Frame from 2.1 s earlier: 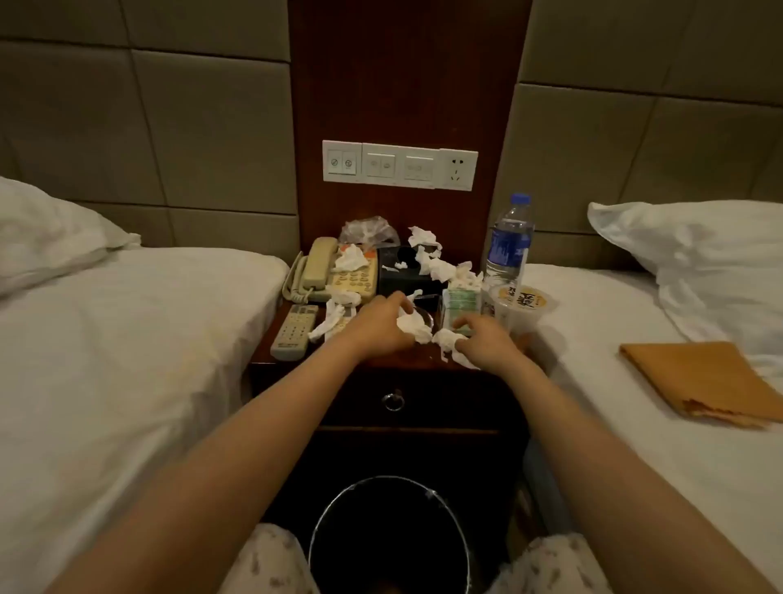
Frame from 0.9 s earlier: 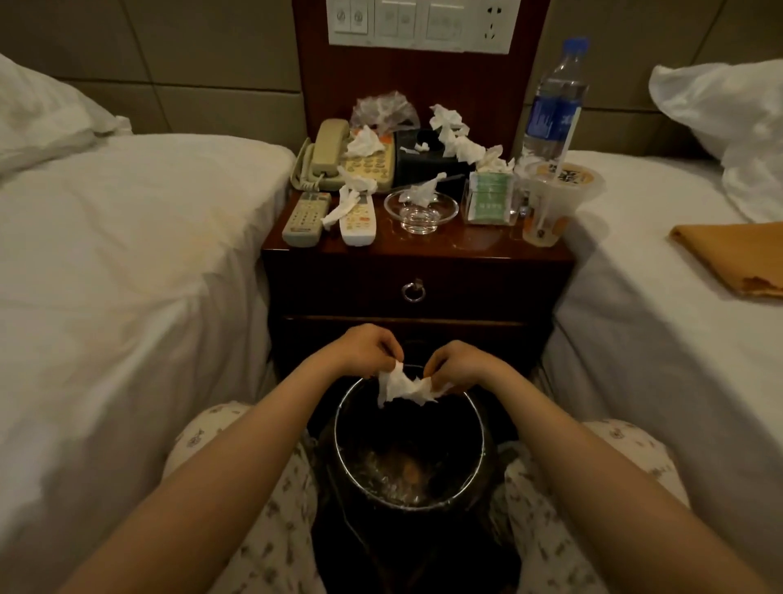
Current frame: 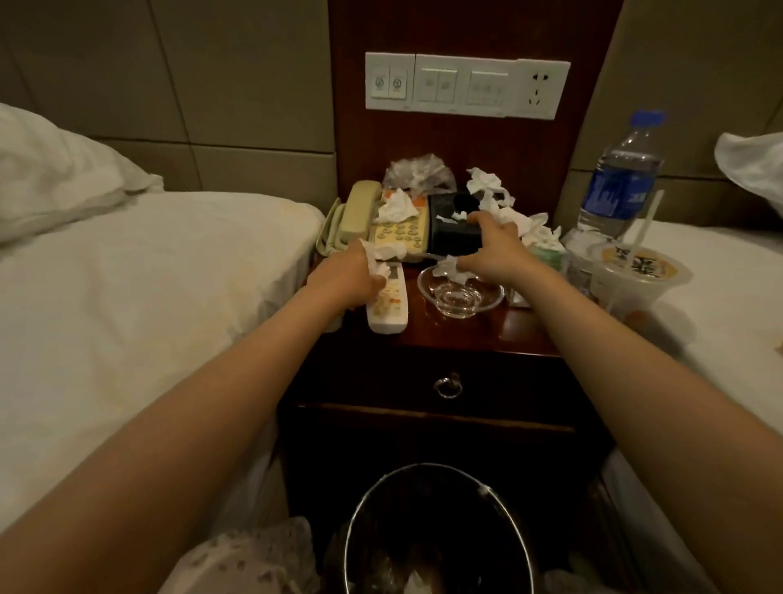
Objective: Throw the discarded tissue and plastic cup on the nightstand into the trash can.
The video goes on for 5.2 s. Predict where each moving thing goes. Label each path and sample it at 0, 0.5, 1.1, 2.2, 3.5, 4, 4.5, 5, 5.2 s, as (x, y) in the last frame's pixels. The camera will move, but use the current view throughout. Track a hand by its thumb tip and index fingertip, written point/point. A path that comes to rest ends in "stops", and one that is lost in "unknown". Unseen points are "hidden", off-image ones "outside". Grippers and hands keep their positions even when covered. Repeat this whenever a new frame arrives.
long twisted white tissue: (382, 256) (392, 256) (387, 256) (409, 503) hidden hidden hidden hidden hidden
small white tissue piece: (450, 269) (450, 272) (459, 233) (447, 542) hidden hidden hidden hidden hidden
large crumpled white tissue: (509, 217) (509, 217) (509, 217) (509, 217) (487, 202) (509, 206) hidden hidden hidden
crumpled white tissue: (486, 184) (486, 184) (486, 184) (486, 184) (486, 184) (486, 184) (481, 181) (472, 195) (472, 191)
left hand: (383, 275)/(364, 253) (382, 245)/(375, 233) (372, 253)/(372, 252) (420, 501)/(425, 492) (456, 211)/(474, 194) (436, 211)/(451, 209) (405, 180)/(398, 189) (413, 197)/(401, 201) (401, 177)/(393, 167)
right hand: (460, 261)/(465, 217) (455, 255)/(451, 260) (482, 231)/(471, 225) (467, 515)/(444, 507) (468, 211)/(484, 179) (516, 209)/(498, 211) (497, 176)/(500, 185) (476, 195)/(486, 192) (477, 174)/(486, 175)

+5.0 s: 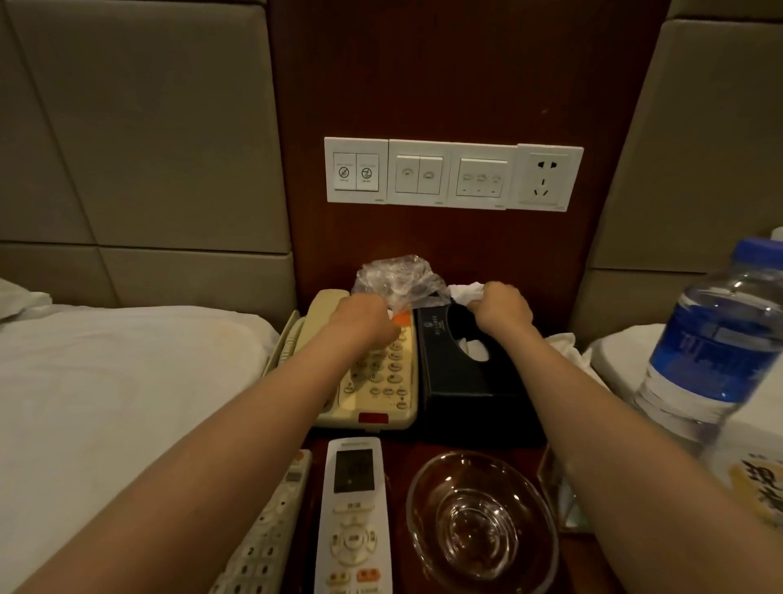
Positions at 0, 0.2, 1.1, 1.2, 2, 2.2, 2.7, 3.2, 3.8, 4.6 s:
large crumpled white tissue: hidden hidden (445, 278) (461, 288) outside outside outside outside outside outside
crumpled clear plastic bag: (401, 282) (406, 283) (406, 282) (413, 292) outside outside outside stops
left hand: (393, 318)/(377, 319) (375, 293)/(365, 275) (383, 288)/(390, 291) (387, 298)/(392, 298) outside outside outside outside outside (509, 353)/(518, 330)
right hand: (475, 303)/(486, 297) (475, 279)/(485, 277) (428, 283)/(416, 286) (438, 293)/(423, 297) outside outside outside outside outside (572, 323)/(552, 303)

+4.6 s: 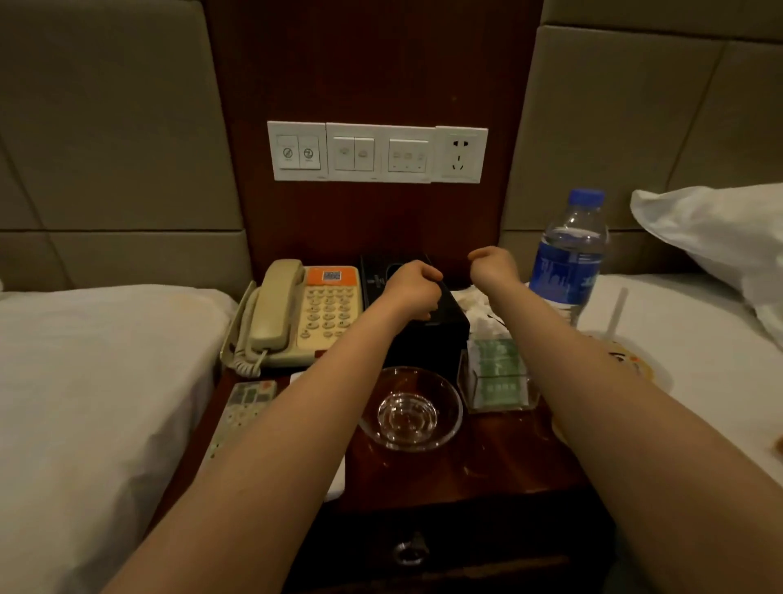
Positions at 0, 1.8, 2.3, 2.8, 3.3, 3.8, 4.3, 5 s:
crumpled white tissue: (481, 318) (473, 283) (403, 277) (379, 350) outside outside outside outside
crumpled white tissue: (472, 299) (482, 241) (448, 248) (453, 323) outside outside hidden hidden
plastic cup with straw: (614, 374) (614, 374) (614, 374) (614, 374) (614, 374) (614, 374) (614, 374) (601, 390)
left hand: (430, 290)/(438, 275) (469, 281)/(459, 281) (399, 278)/(395, 276) (375, 353)/(375, 344) outside outside outside/(468, 570) (610, 432)/(599, 374)
right hand: (481, 268)/(467, 256) (499, 241)/(500, 241) (463, 248)/(458, 246) (447, 338)/(444, 332) outside outside (526, 561)/(511, 556) (607, 395)/(657, 334)

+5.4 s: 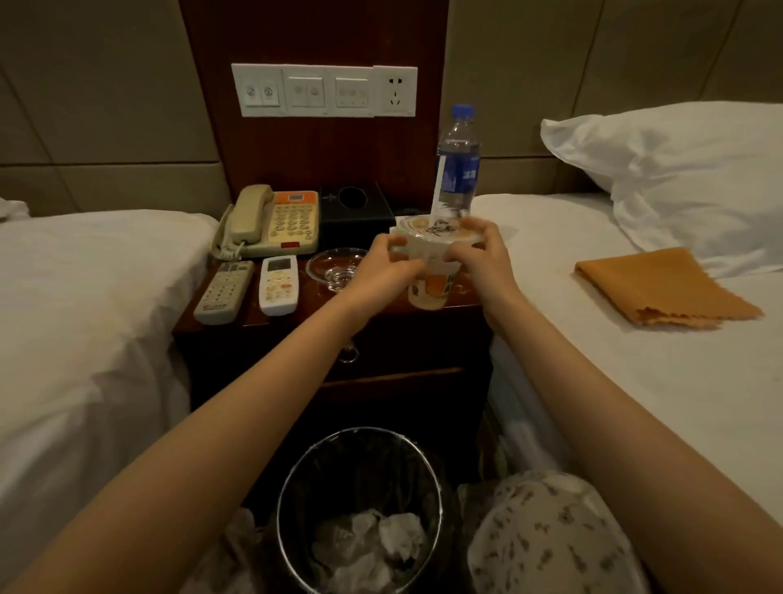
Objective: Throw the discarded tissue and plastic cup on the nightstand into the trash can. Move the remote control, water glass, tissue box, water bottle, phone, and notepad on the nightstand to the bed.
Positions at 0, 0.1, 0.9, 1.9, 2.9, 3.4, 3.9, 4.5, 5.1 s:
plastic cup with straw: (433, 261) (412, 294) (355, 480) (343, 548) hidden hidden hidden hidden hidden
gray TV remote: (224, 291) (224, 291) (224, 291) (231, 306) (159, 238) (89, 229) (98, 237) (85, 238) (85, 238)
white air conditioner remote: (279, 284) (279, 284) (279, 284) (279, 284) (225, 239) (143, 196) (86, 205) (97, 206) (97, 206)
left hand: (431, 263)/(410, 238) (410, 287)/(388, 267) (354, 454)/(332, 447) (246, 273)/(258, 277) (167, 214)/(152, 218) (87, 201)/(56, 225) (92, 227)/(45, 231) (110, 214)/(48, 180) (249, 214)/(212, 179)
right hand: (446, 248)/(457, 217) (423, 274)/(428, 249) (367, 480)/(365, 437) (297, 286)/(293, 279) (219, 246)/(258, 200) (159, 215)/(185, 192) (120, 220)/(133, 199) (150, 204)/(155, 187) (272, 192)/(264, 173)

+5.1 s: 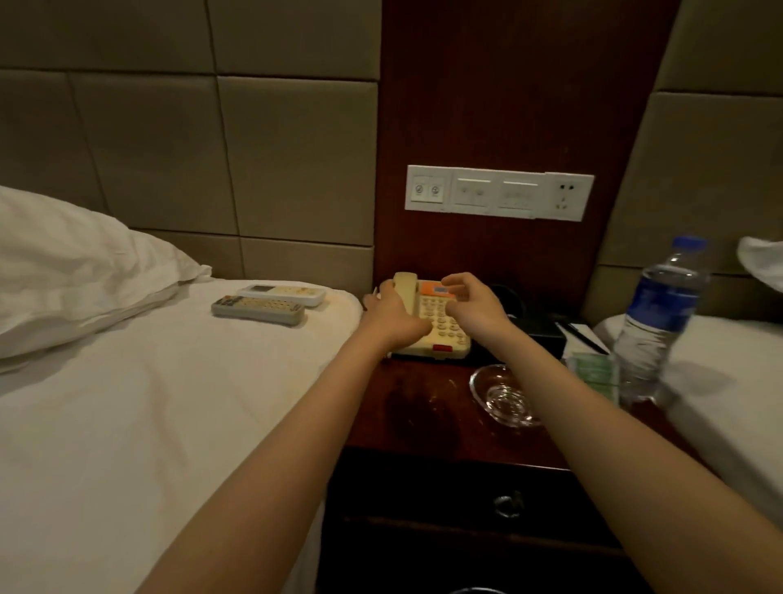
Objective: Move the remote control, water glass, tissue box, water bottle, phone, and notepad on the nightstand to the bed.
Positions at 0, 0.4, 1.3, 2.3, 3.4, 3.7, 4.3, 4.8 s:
clear glass ashtray: (508, 397) (508, 397) (496, 380) (199, 328) (183, 326) stops
clear holder with green packets: (593, 376) (593, 376) (574, 364) (288, 315) (258, 320) stops
left hand: (425, 323)/(389, 280) (575, 401)/(519, 331) (538, 393)/(485, 328) (241, 329)/(187, 282) (298, 291)/(279, 251) (407, 294)/(389, 251) (625, 345)/(596, 302) (641, 358)/(617, 328)
right hand: (448, 301)/(440, 279) (571, 356)/(610, 325) (557, 365)/(617, 337) (275, 315)/(316, 280) (311, 320)/(341, 276) (415, 309)/(439, 274) (650, 341)/(642, 333) (626, 340)/(650, 326)

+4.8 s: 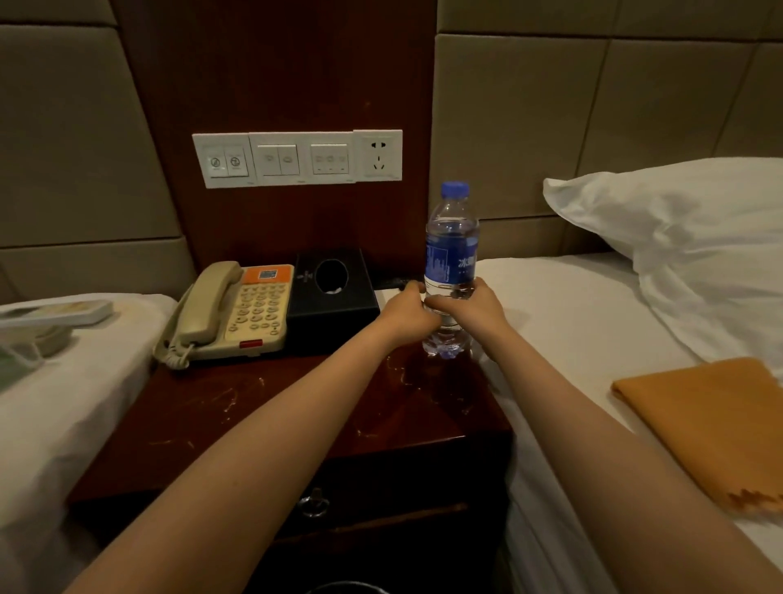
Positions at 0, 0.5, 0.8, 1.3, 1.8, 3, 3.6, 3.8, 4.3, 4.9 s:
water bottle with blue label: (450, 269) (423, 242) (304, 275) outside outside outside outside outside hidden hidden
left hand: (439, 315)/(425, 288) (435, 300)/(402, 258) (306, 304)/(284, 281) outside outside outside (119, 353)/(125, 362) (144, 339)/(144, 345) (161, 353)/(160, 345) (157, 332)/(154, 343)
right hand: (428, 299)/(456, 280) (387, 252)/(409, 256) (254, 261)/(269, 273) outside outside outside (261, 326)/(261, 344) (275, 339)/(279, 353) (257, 341)/(262, 343) (268, 311)/(259, 326)

